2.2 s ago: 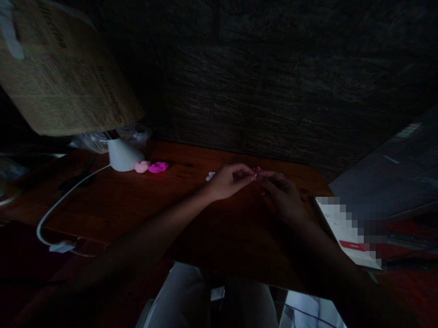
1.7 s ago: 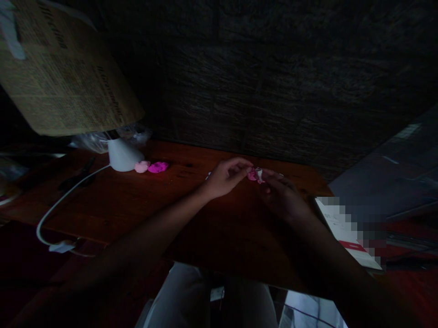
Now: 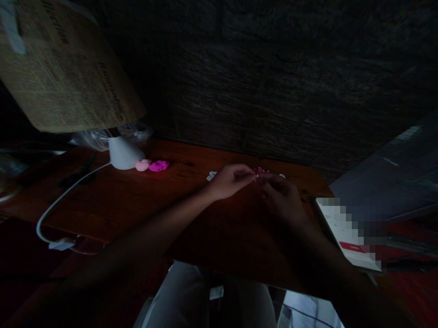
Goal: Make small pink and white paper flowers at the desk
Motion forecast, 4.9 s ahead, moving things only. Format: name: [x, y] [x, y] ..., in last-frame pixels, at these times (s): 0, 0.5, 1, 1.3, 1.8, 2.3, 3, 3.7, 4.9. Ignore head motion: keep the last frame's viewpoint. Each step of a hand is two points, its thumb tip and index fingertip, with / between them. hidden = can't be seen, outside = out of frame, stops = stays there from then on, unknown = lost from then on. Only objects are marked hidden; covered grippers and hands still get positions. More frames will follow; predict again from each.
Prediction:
right hand: [256, 180]/[254, 178] [257, 180]/[253, 179] [258, 180]/[255, 179] [257, 180]/[255, 179] [256, 182]/[255, 180] [258, 179]/[258, 172] [257, 180]/[259, 171] [257, 180]/[256, 175] [257, 181]/[258, 176]

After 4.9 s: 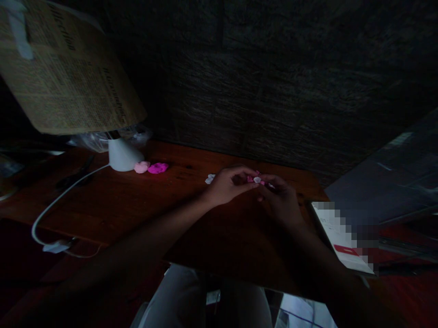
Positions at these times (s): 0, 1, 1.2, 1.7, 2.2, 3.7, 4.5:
small white paper petal: [257, 179] [256, 181] [272, 172] [285, 176] [287, 179] hidden hidden
white paper flower: [278, 181] [278, 181] [278, 181] [278, 181] [278, 181] [277, 189] [264, 190]
left hand: [259, 186]/[258, 179] [254, 185]/[256, 174] [256, 189]/[257, 174] [250, 185]/[253, 177] [250, 186]/[253, 177] [254, 191]/[256, 182] [265, 204]/[266, 187]
right hand: [254, 184]/[256, 180] [253, 186]/[252, 181] [269, 176]/[267, 175] [282, 176]/[282, 179] [288, 180]/[286, 180] [282, 184]/[280, 187] [268, 186]/[265, 184]

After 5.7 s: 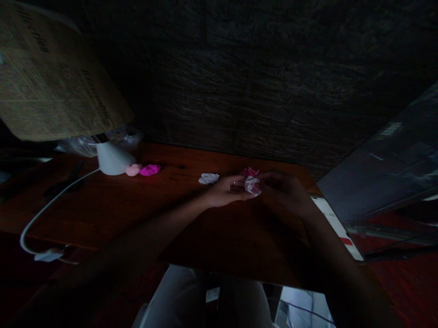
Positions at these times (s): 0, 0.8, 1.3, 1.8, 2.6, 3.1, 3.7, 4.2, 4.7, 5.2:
white paper flower: [253, 186] [251, 185] [249, 183] [249, 183] [263, 187] [279, 186] stops
stack of white paper petals: [209, 178] [209, 178] [209, 178] [209, 178] [209, 178] [210, 179] [212, 180] [232, 185] [237, 179] [235, 183]
left hand: [256, 199]/[257, 185] [255, 198]/[256, 183] [251, 196]/[250, 177] [252, 197]/[249, 177] [244, 186]/[246, 180] [227, 177]/[226, 169] [217, 187]/[217, 180] [239, 193]/[242, 186] [243, 187]/[245, 183] [243, 192]/[245, 189]
right hand: [256, 184]/[253, 181] [255, 185]/[253, 178] [256, 188]/[253, 176] [256, 184]/[252, 179] [268, 182]/[268, 190] [278, 183]/[279, 191] [289, 171]/[284, 174] [240, 187]/[239, 185] [245, 184]/[242, 185] [246, 189]/[243, 190]

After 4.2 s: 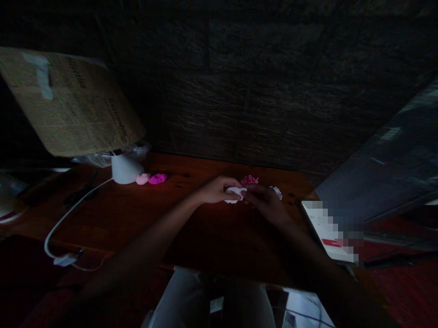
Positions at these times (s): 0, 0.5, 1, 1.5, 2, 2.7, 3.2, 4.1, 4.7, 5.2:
stack of white paper petals: [234, 193] [238, 188] [237, 191] [238, 186] [237, 186] [232, 186] [221, 180] hidden hidden hidden
left hand: [241, 199]/[243, 193] [244, 194]/[245, 190] [244, 198]/[246, 195] [247, 185]/[244, 182] [245, 185]/[242, 181] [245, 190]/[242, 185] [231, 179]/[228, 179] [250, 194]/[250, 190] [248, 190]/[252, 186] [249, 189]/[251, 189]
right hand: [241, 194]/[241, 192] [246, 191]/[244, 192] [247, 196]/[245, 196] [253, 187]/[251, 187] [251, 187]/[249, 185] [246, 194]/[242, 191] [247, 191]/[244, 186] [247, 187]/[242, 184] [250, 189]/[247, 184] [248, 192]/[247, 179]

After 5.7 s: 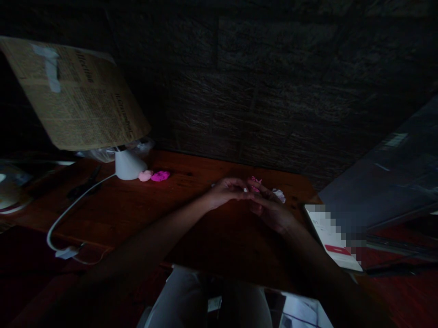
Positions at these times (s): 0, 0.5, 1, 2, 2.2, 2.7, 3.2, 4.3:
left hand: [252, 198]/[247, 193] [250, 187]/[252, 184] [251, 189]/[255, 181] [252, 191]/[252, 181] [250, 185]/[250, 179] [252, 188]/[251, 185] [254, 187]/[252, 183] [249, 188]/[244, 184]
right hand: [250, 196]/[247, 180] [251, 195]/[250, 186] [253, 191]/[253, 185] [250, 193]/[252, 185] [250, 193]/[251, 185] [247, 193]/[248, 185] [243, 196]/[246, 183] [240, 195]/[240, 186]

